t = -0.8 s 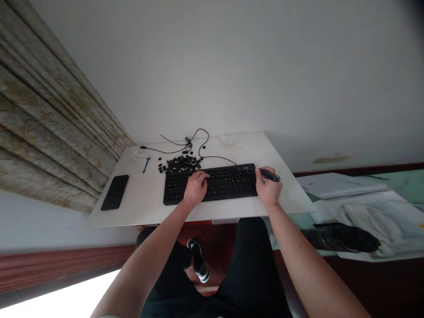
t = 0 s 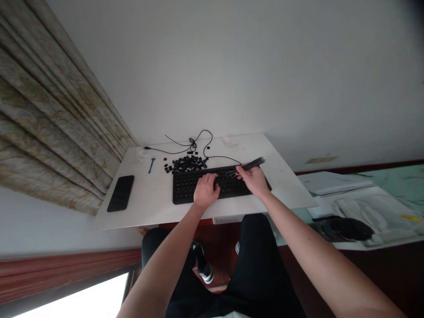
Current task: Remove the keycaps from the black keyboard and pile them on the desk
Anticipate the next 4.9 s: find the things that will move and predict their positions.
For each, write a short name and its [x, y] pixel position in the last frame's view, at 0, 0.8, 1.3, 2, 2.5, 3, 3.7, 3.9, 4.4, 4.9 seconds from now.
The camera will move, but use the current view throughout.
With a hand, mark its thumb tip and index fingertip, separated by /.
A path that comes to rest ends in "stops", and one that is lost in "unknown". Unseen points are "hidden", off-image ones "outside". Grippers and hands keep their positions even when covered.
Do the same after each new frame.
black keycap puller with brush end: [248, 166] [218, 166] [223, 167] [228, 181] [270, 169] [278, 171] [278, 171] [278, 170] [251, 169] [234, 168]
small black keycap: hidden hidden hidden hidden [216, 180] [207, 168] hidden hidden hidden hidden
left hand: [216, 186]/[218, 178] [213, 183]/[214, 182] [213, 183]/[215, 182] [217, 185]/[218, 183] [215, 181]/[217, 180] [206, 171]/[208, 168] [213, 180]/[218, 176] [213, 183]/[218, 179] [217, 185]/[220, 178] [220, 185]/[221, 178]
right hand: [236, 167]/[238, 171] [214, 174]/[217, 174] [217, 175]/[218, 178] [218, 183]/[216, 183] [258, 166]/[258, 168] [267, 166]/[265, 170] [267, 166]/[263, 172] [267, 166]/[263, 172] [240, 169]/[239, 172] [224, 173]/[226, 177]

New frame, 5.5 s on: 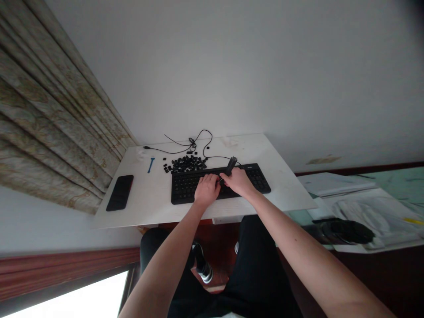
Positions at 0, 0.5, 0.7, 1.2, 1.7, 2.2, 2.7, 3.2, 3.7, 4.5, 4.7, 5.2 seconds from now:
black keycap puller with brush end: [230, 167] [228, 168] [228, 168] [231, 179] [229, 189] [254, 183] [282, 172] [283, 172] [283, 172] [237, 170] stops
small black keycap: hidden hidden hidden hidden hidden [219, 182] [213, 173] [200, 161] hidden hidden hidden hidden
left hand: [218, 184]/[218, 183] [218, 182]/[218, 184] [219, 185]/[219, 183] [220, 185]/[221, 182] [218, 185]/[221, 183] [218, 182]/[219, 181] [212, 176]/[214, 173] [199, 164]/[202, 161] [223, 184]/[226, 178] [226, 185]/[226, 179] [222, 183]/[224, 182] [225, 185]/[224, 183]
right hand: [221, 174]/[224, 181] [220, 175]/[223, 180] [221, 176]/[223, 178] [220, 183]/[219, 183] [221, 188]/[218, 186] [239, 178]/[239, 175] [270, 168]/[268, 172] [270, 167]/[267, 172] [270, 167]/[267, 172] [227, 175]/[229, 178] [226, 174]/[229, 179] [225, 176]/[225, 179]

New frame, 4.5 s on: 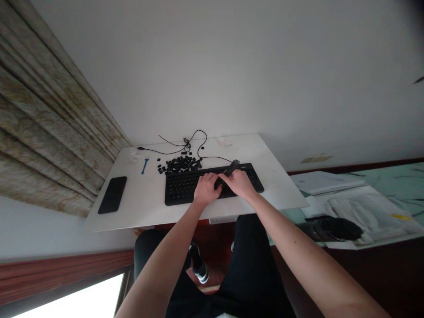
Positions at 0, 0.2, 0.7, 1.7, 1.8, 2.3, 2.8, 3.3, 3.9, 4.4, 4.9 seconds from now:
black keycap puller with brush end: [230, 170] [229, 168] [228, 171] [267, 169] [272, 170] [271, 171] [271, 171] [266, 169] [240, 167] [239, 170] [236, 183]
small black keycap: hidden hidden hidden [218, 180] [217, 179] [207, 165] hidden hidden hidden hidden hidden
left hand: [219, 186]/[220, 179] [216, 184]/[218, 182] [218, 185]/[218, 183] [215, 181]/[219, 180] [215, 181]/[218, 179] [205, 165]/[208, 165] [226, 184]/[228, 180] stops
right hand: [220, 175]/[222, 179] [220, 175]/[223, 179] [218, 177]/[218, 179] [254, 166]/[254, 169] [262, 166]/[259, 170] [260, 167]/[257, 173] [260, 167]/[257, 172] [254, 166]/[252, 169] [229, 174]/[231, 177] [230, 177]/[229, 178] [228, 184]/[225, 183]

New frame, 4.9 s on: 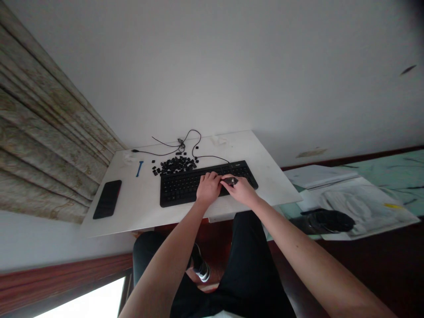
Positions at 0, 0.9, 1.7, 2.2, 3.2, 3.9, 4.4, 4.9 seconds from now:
black keycap puller with brush end: [230, 181] [230, 190] [271, 167] [270, 168] [274, 167] [245, 165] [240, 164] [242, 176]
small black keycap: hidden hidden [216, 174] [186, 160] hidden hidden hidden hidden
left hand: [221, 183]/[222, 180] [218, 183]/[223, 180] [214, 176]/[218, 172] [184, 160]/[187, 156] [230, 183]/[232, 176] stops
right hand: [222, 183]/[219, 182] [221, 186]/[218, 186] [259, 164]/[257, 171] [258, 164]/[255, 171] [260, 163]/[258, 168] [234, 171]/[236, 175] [231, 172]/[232, 173] [233, 180]/[230, 179]

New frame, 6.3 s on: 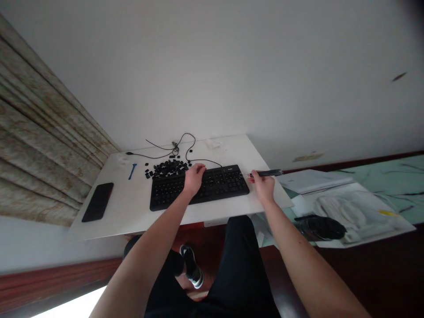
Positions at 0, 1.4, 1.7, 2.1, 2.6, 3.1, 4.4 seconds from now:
black keycap puller with brush end: [264, 173] [264, 173] [270, 174] [245, 167] [240, 169] [238, 166] [260, 172]
left hand: [203, 168]/[206, 168] [226, 183]/[230, 179] [226, 186]/[230, 180] [229, 185]/[230, 177] [226, 183]/[228, 181] [226, 183]/[228, 182] [225, 180]/[228, 179]
right hand: [252, 170]/[251, 174] [252, 169]/[251, 175] [256, 169]/[254, 174] [231, 171]/[234, 174] [229, 175]/[231, 178] [229, 173]/[231, 179] [246, 170]/[246, 172]

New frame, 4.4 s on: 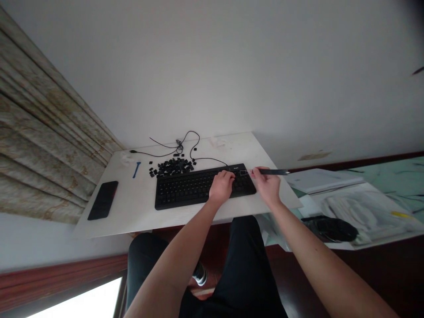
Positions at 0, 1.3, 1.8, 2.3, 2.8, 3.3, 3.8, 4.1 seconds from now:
black keycap puller with brush end: [268, 171] [267, 172] [269, 172] [255, 167] [253, 168] [248, 180] [245, 185] [248, 181]
left hand: [231, 179]/[234, 179] [217, 175]/[222, 172] [236, 184]/[237, 178] [239, 182]/[239, 179] [240, 182]/[239, 179] [238, 182]/[238, 179] stops
right hand: [254, 170]/[253, 171] [255, 169]/[253, 173] [256, 169]/[255, 173] [241, 172]/[243, 175] [240, 174]/[241, 174] [239, 182]/[236, 180] stops

